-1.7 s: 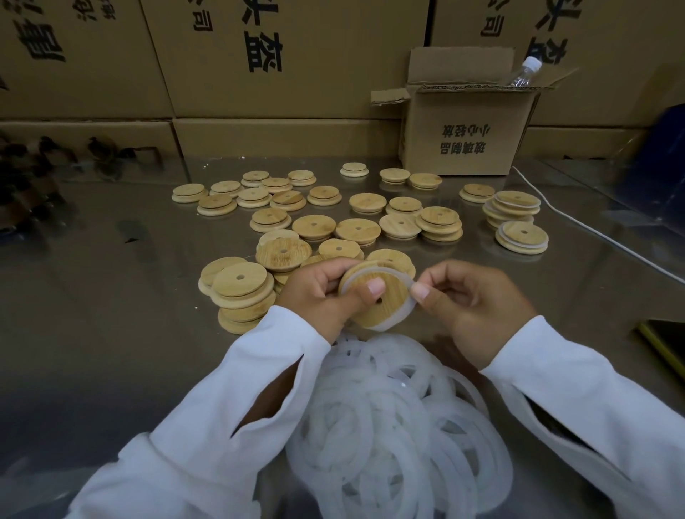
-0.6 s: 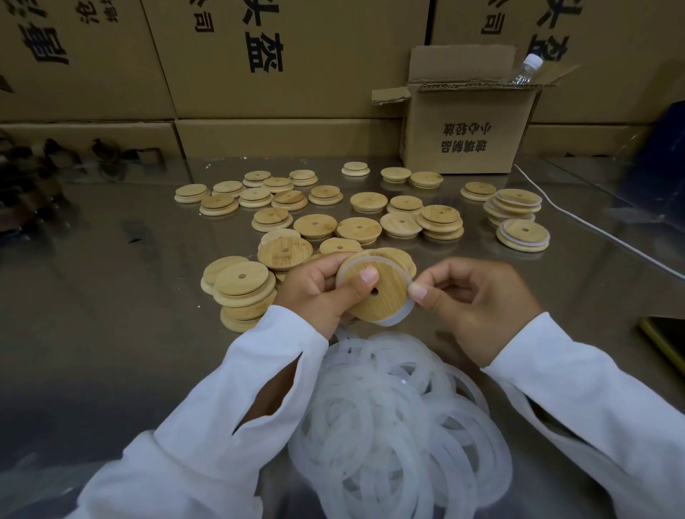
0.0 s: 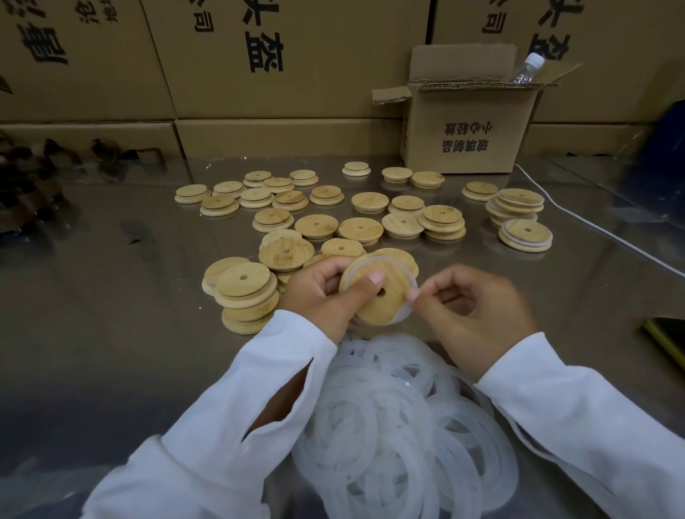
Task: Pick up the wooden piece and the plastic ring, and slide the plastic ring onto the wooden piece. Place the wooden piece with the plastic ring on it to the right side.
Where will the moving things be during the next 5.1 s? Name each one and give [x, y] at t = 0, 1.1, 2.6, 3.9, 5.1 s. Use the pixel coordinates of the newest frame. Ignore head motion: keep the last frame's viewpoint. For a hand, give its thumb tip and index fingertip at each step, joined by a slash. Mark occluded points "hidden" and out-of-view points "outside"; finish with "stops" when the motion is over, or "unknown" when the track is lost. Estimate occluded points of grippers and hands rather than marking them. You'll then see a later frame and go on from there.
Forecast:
round wooden lid with hole: [380, 291] [377, 284] [381, 274] [535, 225] [529, 223]
translucent plastic ring: [381, 289] [378, 283] [381, 273] [535, 229] [529, 226]
round wooden lid with hole: [395, 258] [395, 258] [395, 258] [395, 258] [389, 283]
left hand: [381, 275]/[382, 267] [369, 273]/[377, 258] [372, 274]/[369, 263] [378, 267]/[381, 258] [386, 248]/[391, 269]
right hand: [403, 291]/[413, 297] [407, 284]/[410, 295] [404, 287]/[411, 287] [539, 234]/[542, 234] [365, 313]/[379, 251]

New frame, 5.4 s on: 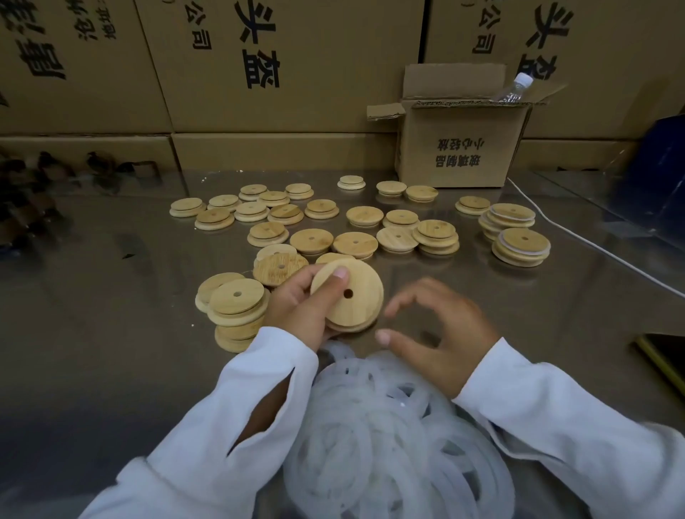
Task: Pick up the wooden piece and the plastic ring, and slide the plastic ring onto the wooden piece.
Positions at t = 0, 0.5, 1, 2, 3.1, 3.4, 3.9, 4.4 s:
round wooden lid with hole: [348, 294] [356, 286] [343, 277] [388, 306] [388, 308] [384, 304] [385, 301] [387, 299]
left hand: [345, 269]/[355, 272] [351, 273]/[359, 255] [337, 262]/[345, 248] [373, 284]/[388, 274] [373, 283]/[389, 283] [368, 281]/[382, 280] [368, 277]/[381, 277] [369, 283]/[377, 274]
right hand: [370, 336]/[381, 317] [361, 366]/[371, 371] [397, 292]/[403, 288] [410, 277]/[411, 281] [407, 281]/[408, 283] [409, 280]/[407, 285] [409, 281]/[410, 284] [411, 287]/[414, 295]

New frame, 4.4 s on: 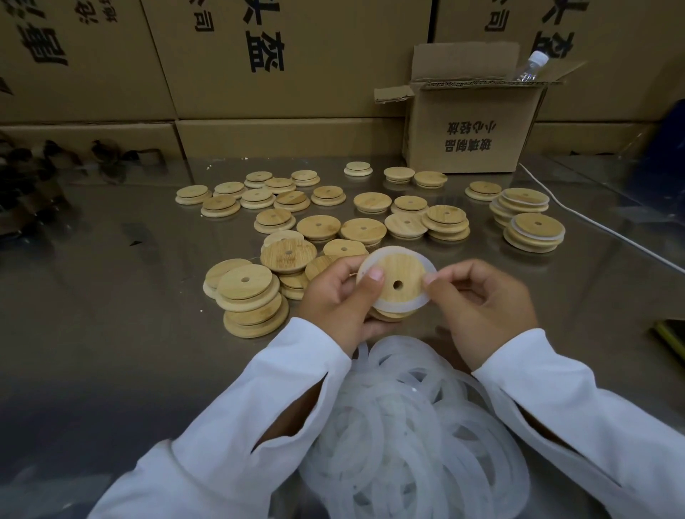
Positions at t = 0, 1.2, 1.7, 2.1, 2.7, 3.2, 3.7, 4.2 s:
round wooden lid with hole: [397, 285] [383, 296] [389, 288] [398, 306] [396, 295] stops
translucent plastic ring: [397, 279] [385, 294] [390, 287] [399, 307] [399, 297] [398, 296] [400, 293] [394, 293]
left hand: [380, 267]/[388, 259] [375, 267]/[386, 264] [376, 266]/[380, 258] [402, 292]/[408, 274] [390, 278]/[400, 260] [388, 279]/[395, 267] [388, 277]/[395, 262] [385, 276]/[390, 262]
right hand: [423, 272]/[425, 279] [410, 291]/[415, 299] [411, 291]/[420, 299] [419, 286]/[419, 289] [421, 274]/[425, 281] [422, 279]/[424, 288] [426, 273]/[433, 284] [417, 283]/[423, 289]

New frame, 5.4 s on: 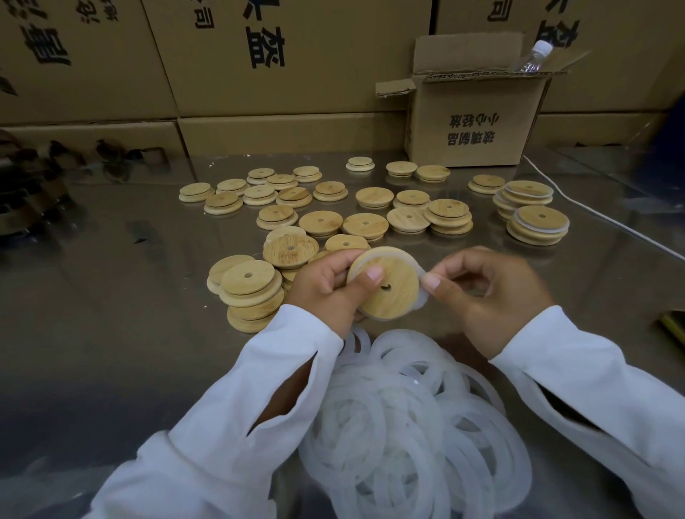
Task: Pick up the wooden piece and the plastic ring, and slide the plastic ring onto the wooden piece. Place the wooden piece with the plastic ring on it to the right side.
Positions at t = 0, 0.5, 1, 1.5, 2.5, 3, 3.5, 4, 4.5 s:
round wooden lid with hole: [385, 285] [388, 284] [479, 232] [541, 203] stops
translucent plastic ring: [389, 284] [388, 285] [480, 233] [541, 206] stops
round wooden lid with hole: [324, 259] [324, 259] [324, 259] [324, 259] [408, 278] [400, 281] [370, 261] [373, 264] [368, 260]
left hand: [378, 266]/[389, 254] [377, 268]/[387, 260] [386, 268]/[387, 250] [376, 264]/[385, 253] [338, 252]/[349, 247] [391, 267]/[398, 275] [350, 243]/[371, 248] [356, 244]/[376, 253] [349, 242]/[368, 248]
right hand: [418, 275]/[422, 281] [417, 274]/[419, 269] [493, 232]/[492, 232] [560, 201]/[567, 207] [382, 301]/[386, 237] [373, 323]/[381, 232] [389, 339]/[393, 334] [387, 334]/[367, 327] [393, 329]/[398, 329]

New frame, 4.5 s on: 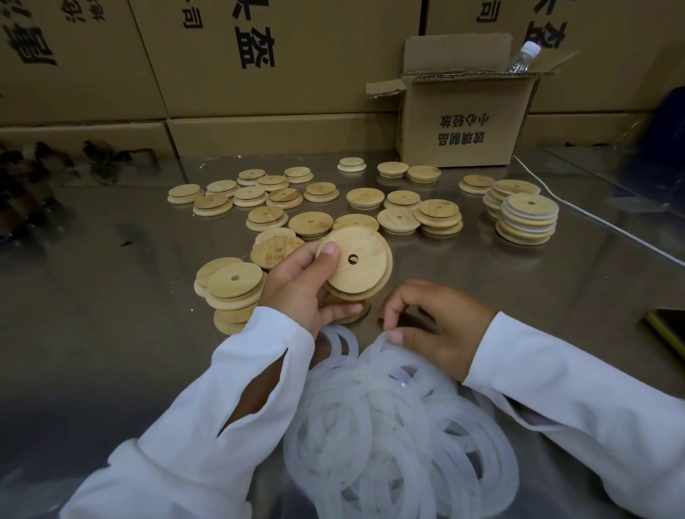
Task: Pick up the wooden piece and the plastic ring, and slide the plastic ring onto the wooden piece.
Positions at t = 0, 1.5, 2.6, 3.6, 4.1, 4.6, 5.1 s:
round wooden lid with hole: [354, 262] [382, 285] [381, 295] [371, 276] [380, 273] [377, 269] [378, 296]
translucent plastic ring: hidden [384, 280] [384, 283] [375, 271] [383, 269] [379, 263] [380, 293]
left hand: [336, 244]/[354, 250] [364, 263]/[386, 256] [376, 271]/[391, 266] [350, 254]/[371, 247] [361, 254]/[376, 247] [356, 257]/[368, 244] [386, 282]/[385, 273]
right hand: [381, 331]/[385, 331] [405, 256]/[408, 262] [403, 257]/[404, 263] [399, 262]/[399, 266] [405, 257]/[407, 255] [409, 255]/[410, 270] [402, 273]/[406, 279]

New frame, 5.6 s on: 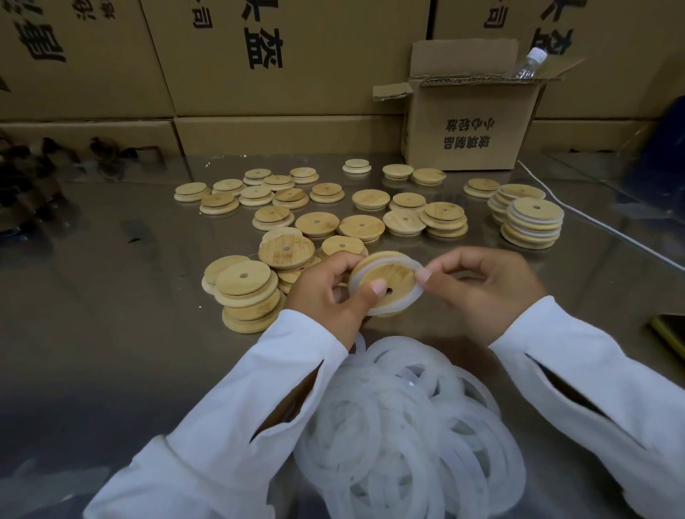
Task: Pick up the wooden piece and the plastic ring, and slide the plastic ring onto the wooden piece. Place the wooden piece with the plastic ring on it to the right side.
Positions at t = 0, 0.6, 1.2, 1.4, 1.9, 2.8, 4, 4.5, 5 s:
round wooden lid with hole: [386, 285] [382, 277] [392, 291] [376, 298] [376, 279] [382, 288] [380, 274] [385, 279] [415, 270]
translucent plastic ring: [387, 286] [382, 276] [397, 292] [379, 299] [379, 283] [386, 289] [385, 273] [386, 279] [415, 272]
left hand: [385, 277]/[386, 265] [376, 269]/[378, 261] [396, 294]/[388, 266] [397, 276]/[394, 271] [388, 264]/[396, 253] [384, 273]/[384, 265] [370, 261]/[373, 255] [379, 266]/[377, 258] [374, 261]/[378, 254]
right hand: [410, 269]/[416, 278] [409, 270]/[415, 274] [419, 278]/[423, 284] [404, 284]/[408, 289] [407, 275]/[409, 279] [407, 274]/[416, 284] [415, 269]/[420, 278] [412, 275]/[415, 280] [431, 263]/[432, 270]

